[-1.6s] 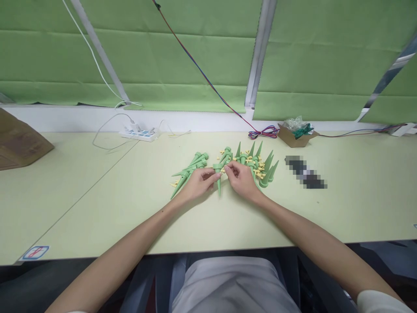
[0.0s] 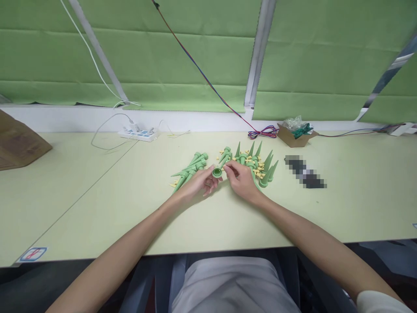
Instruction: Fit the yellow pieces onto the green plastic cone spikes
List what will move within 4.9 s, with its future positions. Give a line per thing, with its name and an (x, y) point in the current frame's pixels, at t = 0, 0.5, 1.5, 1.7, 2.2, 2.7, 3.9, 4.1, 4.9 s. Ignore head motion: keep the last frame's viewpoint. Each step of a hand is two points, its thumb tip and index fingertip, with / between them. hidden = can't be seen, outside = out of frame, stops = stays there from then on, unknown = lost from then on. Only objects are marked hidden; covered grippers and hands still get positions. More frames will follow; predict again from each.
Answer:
left hand: (216, 164)/(218, 184) (222, 173)/(214, 183) (220, 176)/(218, 174) (220, 174)/(213, 179) (219, 166)/(221, 181) (220, 168)/(215, 182) (220, 175)/(220, 165) (220, 175)/(219, 166) (210, 157)/(217, 176)

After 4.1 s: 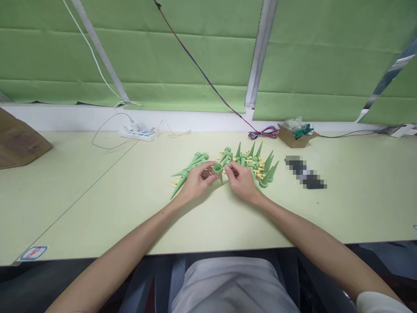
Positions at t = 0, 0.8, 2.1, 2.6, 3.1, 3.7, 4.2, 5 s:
left hand: (221, 175)/(219, 166) (211, 157)/(218, 177) (220, 168)/(223, 180) (226, 176)/(223, 180) (222, 176)/(218, 178) (220, 175)/(225, 173) (216, 163)/(215, 179) (222, 169)/(218, 182)

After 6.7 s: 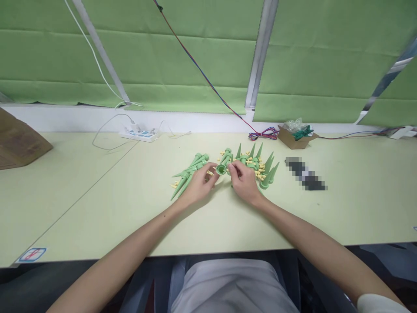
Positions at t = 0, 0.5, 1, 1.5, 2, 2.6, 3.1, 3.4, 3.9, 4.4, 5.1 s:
left hand: (221, 174)/(222, 171) (219, 164)/(225, 186) (225, 173)/(224, 182) (228, 179)/(219, 184) (225, 178)/(224, 179) (225, 176)/(224, 169) (223, 168)/(223, 184) (222, 168)/(223, 184) (223, 171)/(219, 182) (223, 173)/(218, 182) (225, 176)/(215, 181)

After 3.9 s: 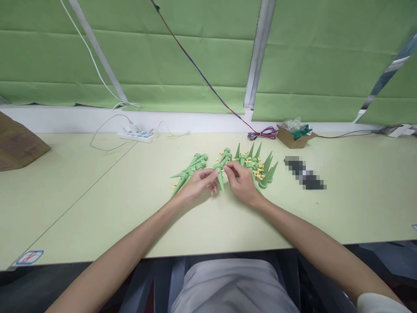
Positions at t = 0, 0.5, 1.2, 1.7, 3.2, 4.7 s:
left hand: (221, 171)/(218, 183) (221, 173)/(217, 182) (223, 176)/(214, 181) (223, 177)/(222, 172) (214, 163)/(216, 177) (220, 174)/(220, 177)

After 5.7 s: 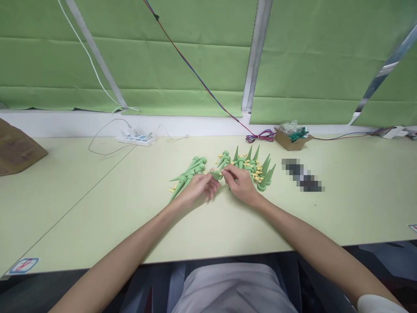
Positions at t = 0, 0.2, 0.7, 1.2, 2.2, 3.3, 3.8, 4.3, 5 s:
left hand: (217, 172)/(219, 188) (218, 172)/(220, 186) (222, 179)/(214, 186) (221, 181)/(217, 177) (209, 165)/(215, 192) (222, 179)/(216, 184) (218, 179)/(215, 183) (218, 178)/(219, 180) (220, 179)/(219, 178)

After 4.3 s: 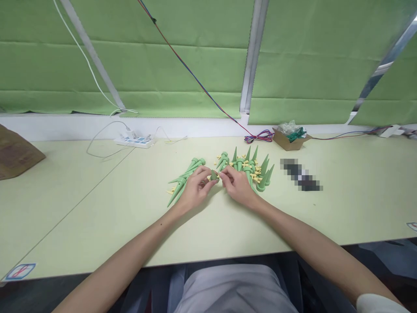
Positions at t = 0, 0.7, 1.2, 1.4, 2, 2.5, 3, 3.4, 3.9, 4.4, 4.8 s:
left hand: (217, 180)/(218, 181) (219, 181)/(218, 179) (215, 169)/(219, 189) (218, 172)/(223, 190) (219, 175)/(214, 189) (221, 183)/(209, 186) (218, 181)/(219, 179) (217, 181)/(216, 173) (217, 171)/(218, 185) (219, 180)/(216, 186) (222, 183)/(218, 184)

